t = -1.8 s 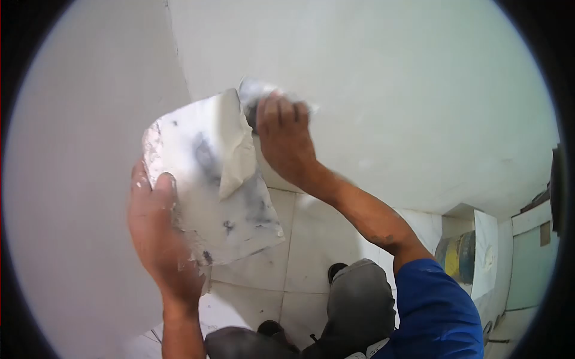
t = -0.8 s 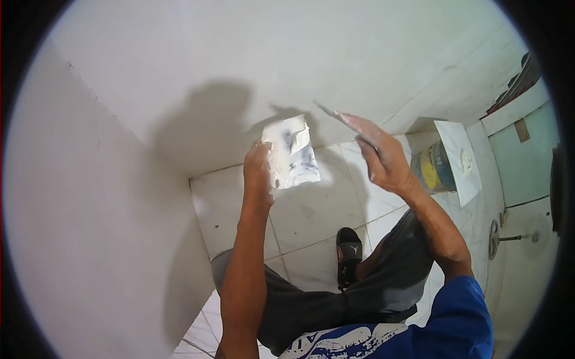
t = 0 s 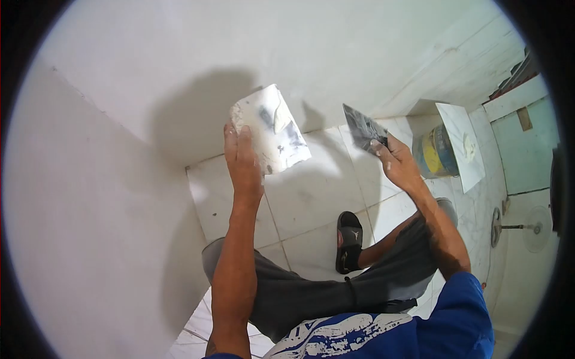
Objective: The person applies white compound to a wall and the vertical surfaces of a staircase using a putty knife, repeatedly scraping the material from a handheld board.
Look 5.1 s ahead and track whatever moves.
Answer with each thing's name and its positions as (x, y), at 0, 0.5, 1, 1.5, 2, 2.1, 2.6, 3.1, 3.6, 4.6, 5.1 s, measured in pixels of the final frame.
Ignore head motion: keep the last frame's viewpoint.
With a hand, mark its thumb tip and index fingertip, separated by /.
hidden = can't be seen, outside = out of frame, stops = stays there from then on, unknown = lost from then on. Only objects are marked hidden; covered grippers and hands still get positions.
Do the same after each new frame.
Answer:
wide plaster-covered scraper board: (270, 130) (310, 134) (333, 151) (318, 163) (321, 149) (302, 149) (250, 165) (242, 170) stops
metal putty knife with black handle: (365, 129) (335, 168) (349, 171) (346, 152) (329, 114) (323, 107) (297, 95) (316, 110) (252, 122) (347, 91) (312, 99)
left hand: (247, 128)/(248, 114) (300, 151)/(287, 128) (327, 169)/(329, 144) (315, 173)/(313, 147) (312, 165)/(306, 136) (293, 162)/(287, 136) (232, 169)/(230, 157) (221, 171)/(218, 153) (220, 170)/(216, 151) unknown
right hand: (371, 149)/(366, 131) (342, 169)/(337, 167) (357, 167)/(349, 163) (362, 149)/(356, 144) (330, 121)/(327, 123) (324, 114)/(322, 112) (288, 109)/(304, 93) (307, 121)/(321, 113) (259, 133)/(258, 113) (339, 98)/(346, 94) (311, 115)/(317, 99)

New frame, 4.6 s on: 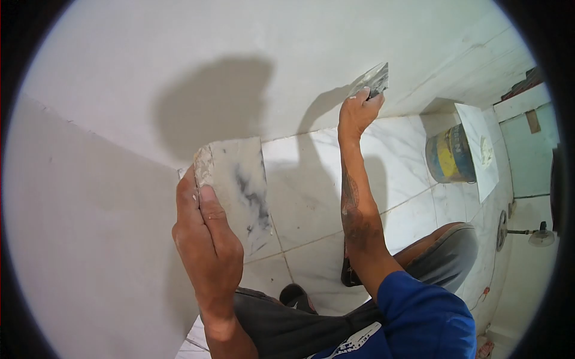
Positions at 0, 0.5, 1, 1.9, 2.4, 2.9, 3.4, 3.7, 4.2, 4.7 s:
wide plaster-covered scraper board: (240, 187) (239, 186) (239, 188) (230, 185) (224, 181) (227, 181) (224, 182) stops
metal putty knife with black handle: (371, 82) (332, 90) (277, 112) (284, 120) (281, 110) (316, 93) (357, 81) (267, 102) (373, 68) (351, 71)
right hand: (361, 90)/(368, 85) (330, 109)/(338, 89) (281, 125)/(284, 101) (283, 133)/(291, 120) (276, 116)/(278, 115) (306, 103)/(320, 94) (349, 87)/(360, 81) (272, 114)/(276, 90) (364, 72)/(375, 69) (342, 94)/(353, 71)

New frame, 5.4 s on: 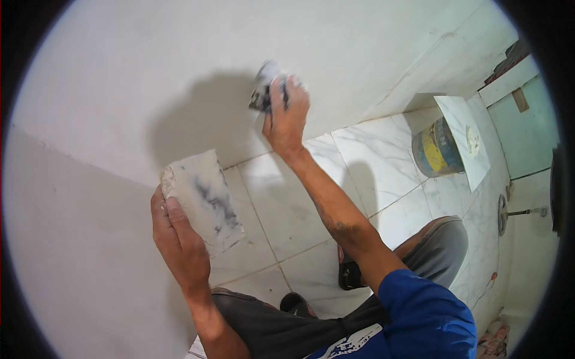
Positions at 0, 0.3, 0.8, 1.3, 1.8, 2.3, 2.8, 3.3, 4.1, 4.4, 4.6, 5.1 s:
wide plaster-covered scraper board: (202, 199) (200, 201) (199, 203) (194, 204) (196, 207) (196, 205) (197, 204) (197, 206) (195, 202) (189, 206) (197, 205) (198, 203)
metal putty knife with black handle: (269, 86) (355, 81) (301, 91) (286, 58) (350, 88) (348, 74) (255, 98) (350, 54) (252, 84) (315, 92) (349, 83) (341, 79)
left hand: (168, 199)/(171, 178) (166, 201)/(170, 180) (163, 202)/(167, 180) (158, 205)/(162, 183) (160, 209)/(162, 186) unknown
right hand: (277, 109)/(276, 81) (344, 91)/(349, 84) (302, 106)/(306, 78) (293, 86)/(297, 55) (343, 98)/(346, 93) (341, 97)/(350, 76) (260, 121)/(265, 93) (337, 75)/(355, 54) (263, 108)/(260, 79) (310, 111)/(320, 94) (339, 92)/(351, 84) (329, 100)/(344, 78)

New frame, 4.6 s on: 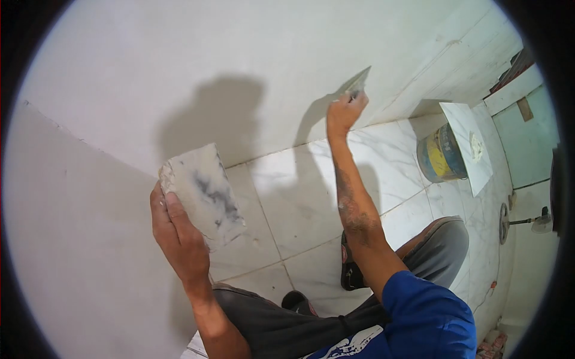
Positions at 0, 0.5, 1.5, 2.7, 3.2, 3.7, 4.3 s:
wide plaster-covered scraper board: (202, 194) (204, 192) (205, 194) (199, 188) (197, 185) (200, 196) (230, 185)
metal putty knife with black handle: (356, 84) (348, 79) (312, 93) (314, 102) (309, 121) (304, 137) (263, 142)
left hand: (166, 194)/(170, 174) (170, 192)/(175, 173) (167, 196)/(170, 176) (160, 188)/(171, 171) (159, 185)/(168, 167) (163, 198)/(171, 179) (199, 179)/(213, 169)
right hand: (346, 93)/(358, 86) (336, 100)/(351, 78) (303, 106)/(313, 94) (303, 106)/(315, 102) (308, 130)/(310, 124) (307, 139)/(309, 130) (277, 184)/(261, 138)

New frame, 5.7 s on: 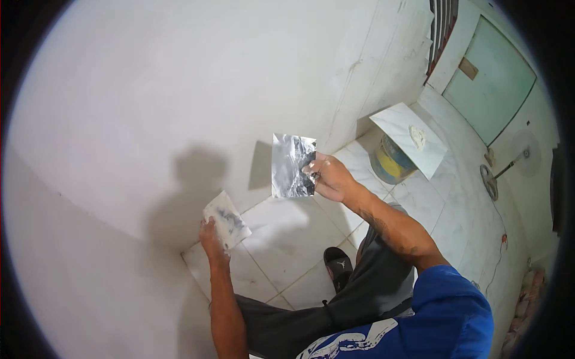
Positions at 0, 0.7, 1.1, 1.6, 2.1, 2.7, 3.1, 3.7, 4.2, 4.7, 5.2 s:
wide plaster-covered scraper board: (226, 221) (235, 200) (248, 197) (270, 201) (274, 211) (282, 218) (266, 249) (266, 265) (257, 264) stops
metal putty knife with black handle: (295, 166) (295, 200) (292, 205) (295, 198) (293, 202) (295, 203) (290, 207) (313, 92) (270, 101) (312, 91) (269, 148)
left hand: (212, 217)/(214, 211) (218, 201)/(212, 193) (243, 207)/(221, 197) (272, 210)/(255, 199) (275, 219)/(262, 204) (283, 222)/(272, 205) (259, 254)/(245, 243) (248, 272)/(241, 257) (238, 270)/(233, 256) (233, 271)/(229, 258) (231, 269)/(230, 258)
right hand: (304, 169)/(296, 158) (303, 198)/(300, 199) (298, 201)/(294, 201) (301, 196)/(296, 197) (299, 199)/(288, 195) (301, 197)/(292, 197) (305, 197)/(293, 195) (320, 106)/(313, 94) (274, 121)/(275, 94) (304, 112)/(310, 87) (282, 159)/(273, 144)

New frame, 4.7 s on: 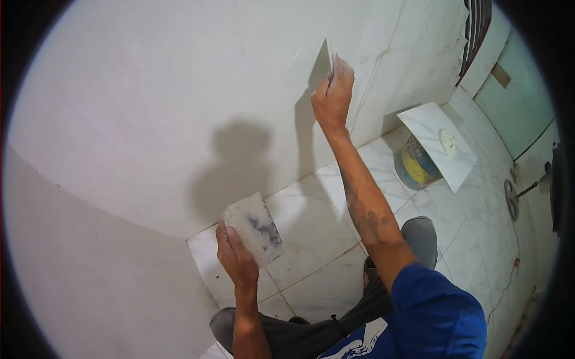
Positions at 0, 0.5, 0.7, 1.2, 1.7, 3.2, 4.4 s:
metal putty knife with black handle: (333, 61) (288, 113) (333, 85) (329, 96) (311, 106) (279, 80) (314, 59)
right hand: (325, 81)/(331, 56) (300, 127)/(292, 108) (327, 98)/(333, 85) (318, 108)/(328, 93) (308, 117)/(314, 98) (290, 102)/(289, 74) (330, 51)/(318, 44)

